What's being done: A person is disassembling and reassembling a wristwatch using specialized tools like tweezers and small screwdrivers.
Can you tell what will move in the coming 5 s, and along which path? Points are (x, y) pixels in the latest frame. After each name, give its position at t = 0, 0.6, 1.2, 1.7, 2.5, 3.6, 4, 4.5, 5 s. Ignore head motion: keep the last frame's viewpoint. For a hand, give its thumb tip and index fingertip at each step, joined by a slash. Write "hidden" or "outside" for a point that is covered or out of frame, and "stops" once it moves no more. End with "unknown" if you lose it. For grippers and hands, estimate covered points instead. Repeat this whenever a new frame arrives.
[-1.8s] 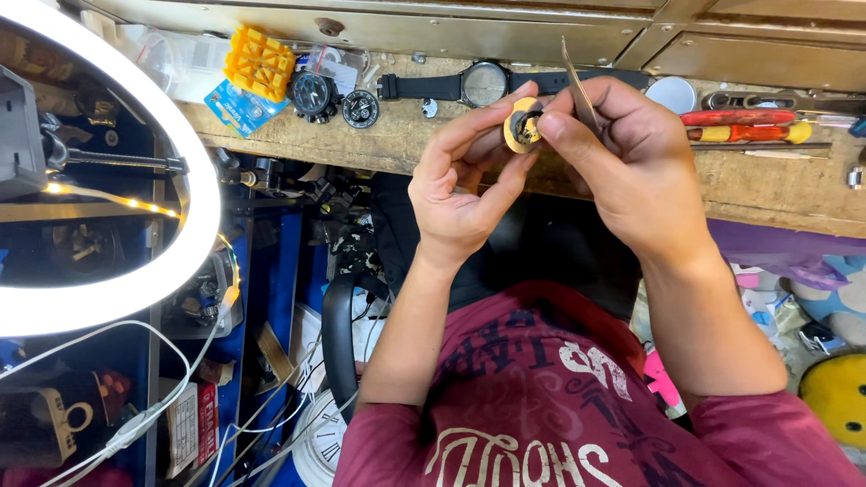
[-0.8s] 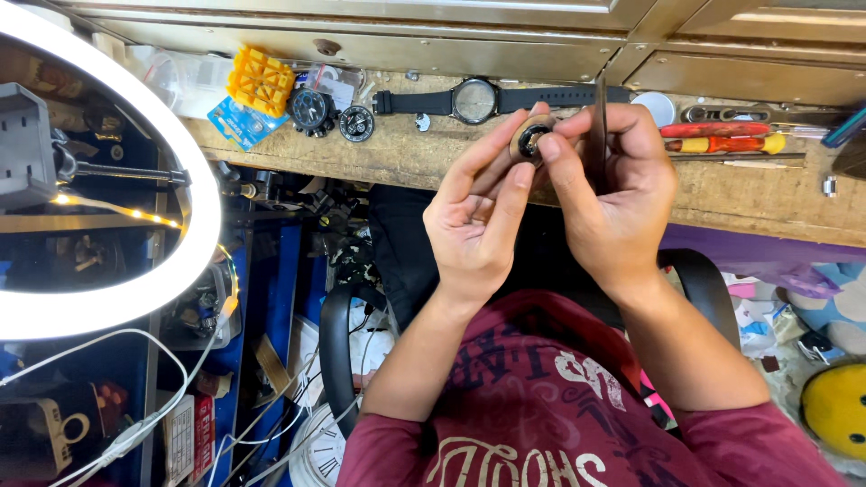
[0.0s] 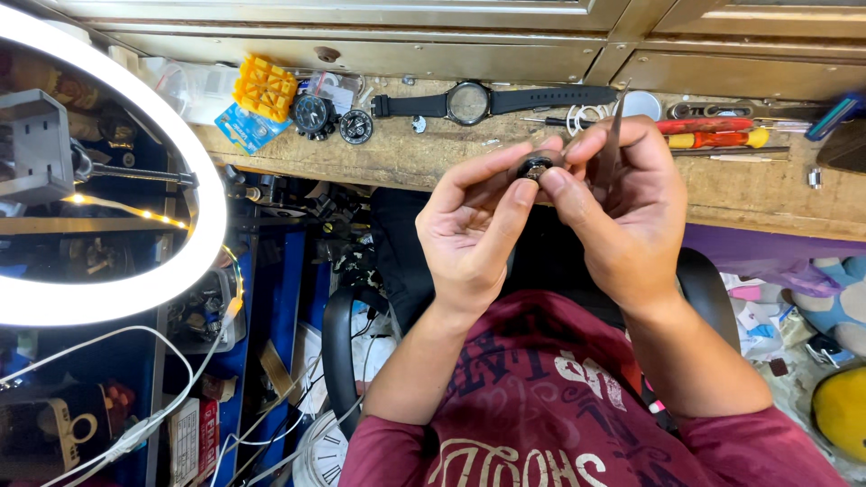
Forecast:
round watch movement with black dial: (536, 168) (522, 166) (519, 155) (475, 148) (457, 172) stops
metal tweezers: (610, 145) (583, 156) (581, 144) (589, 129) (560, 158) (515, 150) stops
left hand: (527, 187)/(521, 154) (516, 178)/(513, 156) (518, 177)/(511, 134) (473, 164)/(494, 150) (471, 192)/(478, 165) (486, 179)/(465, 143) (493, 173)/(475, 147) (487, 169)/(476, 144) (483, 169)/(478, 145)
right hand: (553, 175)/(584, 159) (534, 178)/(552, 165) (540, 162)/(549, 155) (572, 135)/(563, 118) (548, 153)/(543, 146) (525, 150)/(514, 145) stops

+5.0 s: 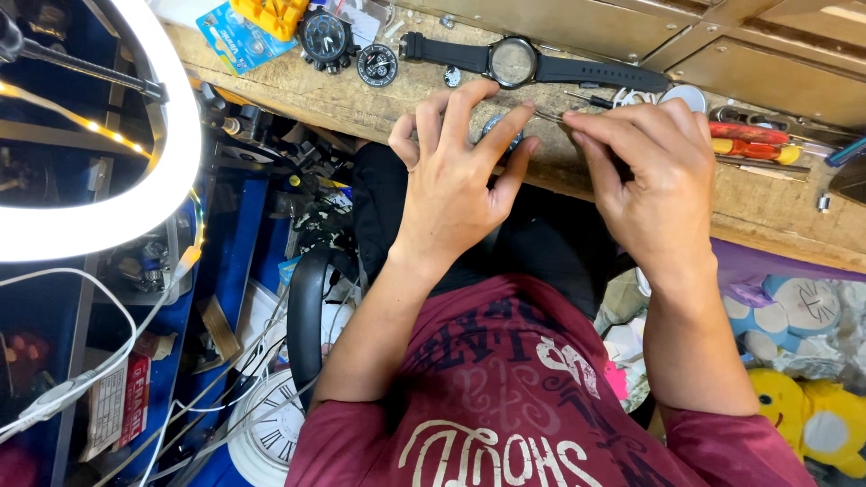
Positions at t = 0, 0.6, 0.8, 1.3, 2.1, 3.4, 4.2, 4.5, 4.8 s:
metal tweezers: (564, 122) (565, 127) (566, 126) (568, 127) (567, 126) (571, 129) (616, 141) (590, 143) (584, 141)
left hand: (530, 139)/(531, 111) (530, 139)/(533, 111) (532, 138)/(534, 113) (532, 137)/(534, 112) (527, 135)/(533, 114) (525, 123)/(533, 117) (507, 127)/(508, 126) (517, 132)/(517, 132) (519, 136)/(519, 135)
right hand: (575, 126)/(568, 119) (577, 127)/(570, 122) (577, 127)/(571, 122) (580, 130)/(576, 123) (579, 128)/(573, 120) (591, 127)/(578, 123) (598, 134)/(607, 121) (576, 139)/(576, 130) (572, 136)/(567, 133)

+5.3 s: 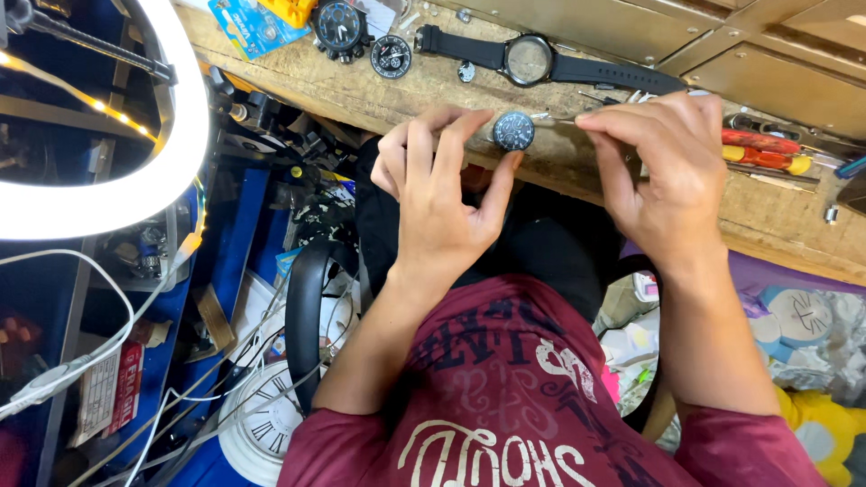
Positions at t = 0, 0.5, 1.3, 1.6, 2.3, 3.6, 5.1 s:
metal tweezers: (571, 120) (552, 124) (574, 128) (572, 128) (574, 130) (572, 126) (652, 191)
right hand: (597, 120)/(584, 125) (574, 119)/(561, 131) (561, 120)/(557, 139) (561, 119)/(557, 137) (564, 119)/(557, 139) (568, 117)/(559, 136) (620, 172)/(619, 166)

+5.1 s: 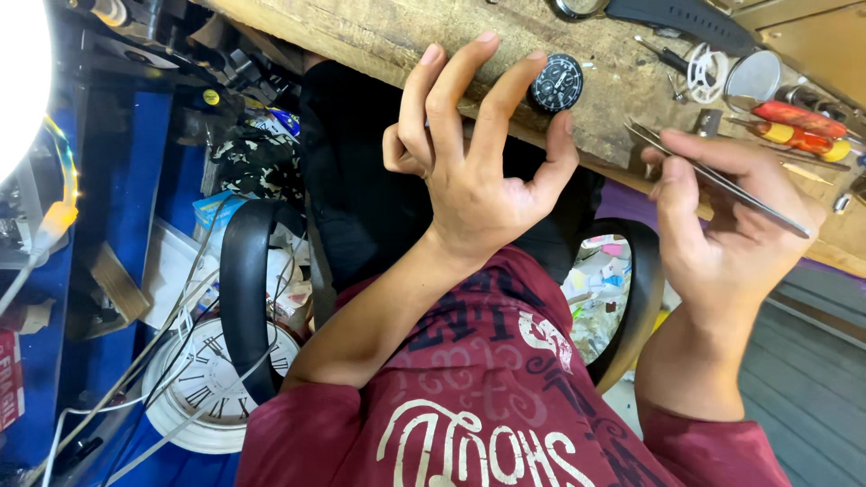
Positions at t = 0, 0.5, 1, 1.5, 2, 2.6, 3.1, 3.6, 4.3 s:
metal tweezers: (717, 179) (710, 186) (715, 175) (712, 171) (626, 98) (611, 89) (615, 94) (624, 94) (618, 109)
left hand: (559, 103)/(536, 63) (563, 103)/(536, 66) (559, 107)/(520, 75) (555, 105)/(529, 64) (558, 103)/(536, 66) (562, 105)/(537, 67) (562, 108)/(537, 65) (569, 116)/(532, 63) (563, 113)/(541, 68)
right hand: (680, 149)/(676, 141) (676, 177)/(685, 141) (686, 173)/(696, 141) (689, 174)/(699, 143) (654, 112)/(642, 79) (645, 99)/(629, 71) (639, 105)/(622, 76) (642, 103)/(628, 74) (642, 116)/(624, 91)

